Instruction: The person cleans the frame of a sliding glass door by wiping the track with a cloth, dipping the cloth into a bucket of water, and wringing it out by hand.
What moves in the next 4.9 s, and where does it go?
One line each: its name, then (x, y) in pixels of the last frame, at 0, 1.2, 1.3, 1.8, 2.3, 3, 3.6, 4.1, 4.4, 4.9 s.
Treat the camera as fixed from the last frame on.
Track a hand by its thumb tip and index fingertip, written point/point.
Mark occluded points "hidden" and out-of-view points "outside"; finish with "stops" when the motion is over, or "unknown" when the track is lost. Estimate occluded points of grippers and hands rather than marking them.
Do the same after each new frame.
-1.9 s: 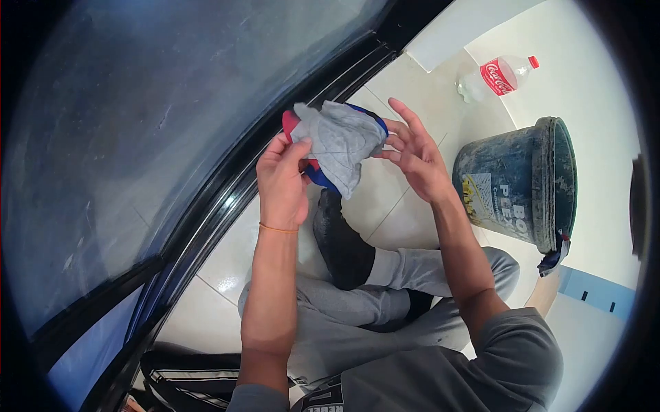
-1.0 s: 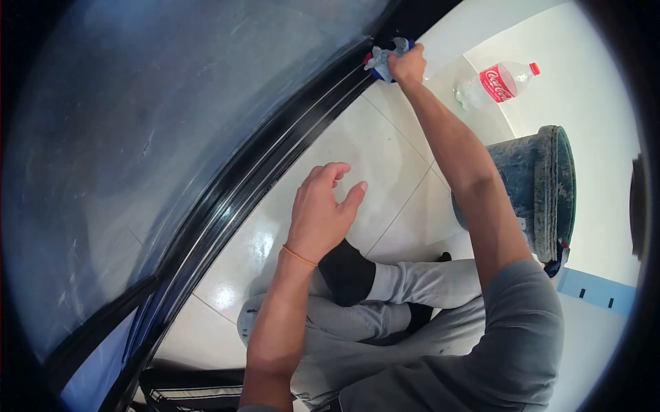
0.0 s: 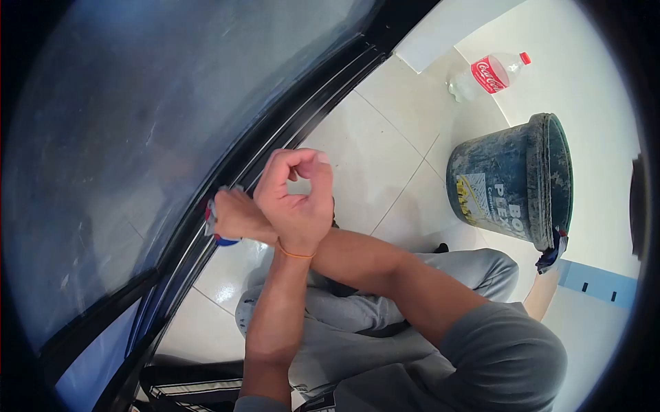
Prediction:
grey cloth with red and blue patches: (217, 221) (260, 158) (343, 90) (308, 87) (163, 275) (240, 178) (237, 196) (237, 182) (177, 278) (198, 231)
left hand: (321, 157)/(315, 160) (320, 168)/(312, 182) (320, 170)/(314, 185) (342, 183)/(330, 193) (382, 199)/(363, 200) (385, 197)/(363, 197) (373, 194)/(353, 194) (372, 204)/(347, 203) (337, 205)/(312, 202) (363, 197)/(344, 196)
right hand: (234, 213)/(241, 204) (284, 141)/(299, 135) (348, 90)/(360, 91) (308, 84)/(304, 96) (165, 279)/(171, 286) (237, 198)/(240, 194) (247, 197)/(243, 168) (229, 176)/(244, 167) (174, 270)/(180, 251) (211, 240)/(213, 230)

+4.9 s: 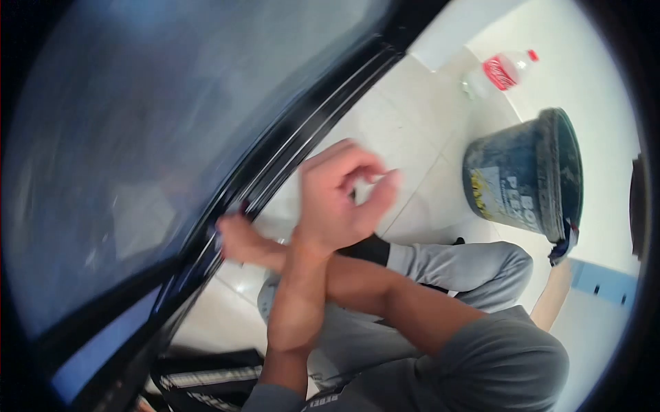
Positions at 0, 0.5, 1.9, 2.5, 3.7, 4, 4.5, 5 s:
grey cloth with red and blue patches: (222, 221) (415, 9) (346, 82) (468, 218) (459, 215) (462, 219) (457, 221) (449, 224)
left hand: (392, 178)/(376, 177) (362, 151)/(351, 155) (353, 147)/(348, 154) (302, 324)/(294, 320) (165, 369)/(105, 355) (204, 345)/(102, 315) (448, 117)/(278, 40) (514, 49)/outside
right hand: (235, 231)/(237, 221) (425, 11)/outside (342, 88)/(346, 85) (503, 238)/(495, 221) (511, 252)/(505, 238) (514, 256)/(508, 242) (512, 253)/(507, 240) (511, 249)/(505, 238)

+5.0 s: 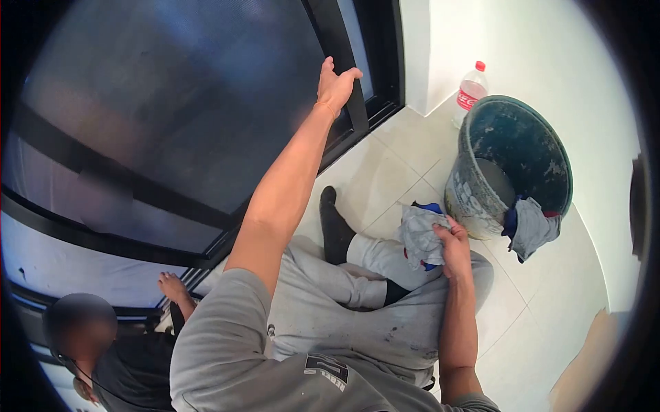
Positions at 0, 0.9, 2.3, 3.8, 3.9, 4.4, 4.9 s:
grey cloth with red and blue patches: (423, 235) (447, 225) (363, 240) (486, 323) stops
black-framed sliding glass door panel: (180, 113) (243, 117) stops
left hand: (358, 73)/(329, 60) (247, 264)/(236, 251) (351, 242)/(353, 223) (224, 272)/(217, 263) (230, 287)/(223, 277) (220, 274)/(222, 269) outside
right hand: (435, 226)/(429, 217) (431, 230)/(429, 220) (434, 274)/(441, 253) (585, 277)/(567, 267) (587, 253)/(568, 248) (570, 221)/(563, 222) (565, 201)/(557, 195)

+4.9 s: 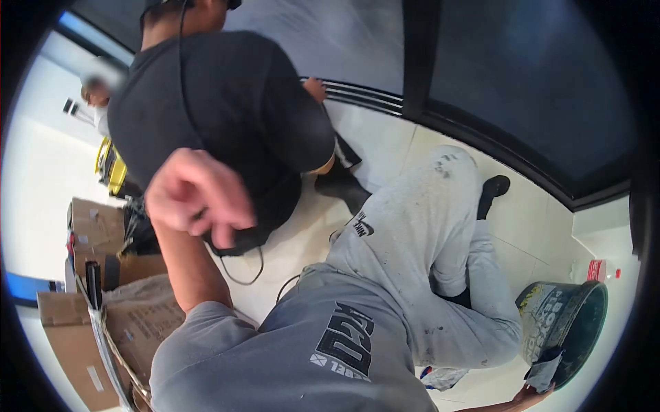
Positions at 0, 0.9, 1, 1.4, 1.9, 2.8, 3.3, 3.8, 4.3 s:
grey cloth with dark blue edge: (543, 371) (543, 371) (543, 371) (543, 371) (543, 371) (543, 371) (546, 313) (596, 277) (585, 253)
dark green paint-stained bucket: (564, 328) (567, 327) (569, 327) (555, 327) (572, 280) (560, 241) (561, 234) stops
left hand: (177, 228)/(228, 213) (147, 179)/(180, 165) (147, 180)/(181, 161) (161, 230)/(194, 185) (186, 292)/(230, 253) (231, 384)/(267, 343) outside/(359, 366) (375, 410)/(431, 361) (373, 378)/(417, 324)
right hand: (556, 387)/(554, 378) (554, 384)/(551, 377) (554, 384)/(553, 375) (554, 385)/(555, 370) (583, 344)/(579, 331) (577, 305)/(567, 298) (569, 313)/(574, 303) (608, 264)/(610, 256) (529, 223)/(532, 218)

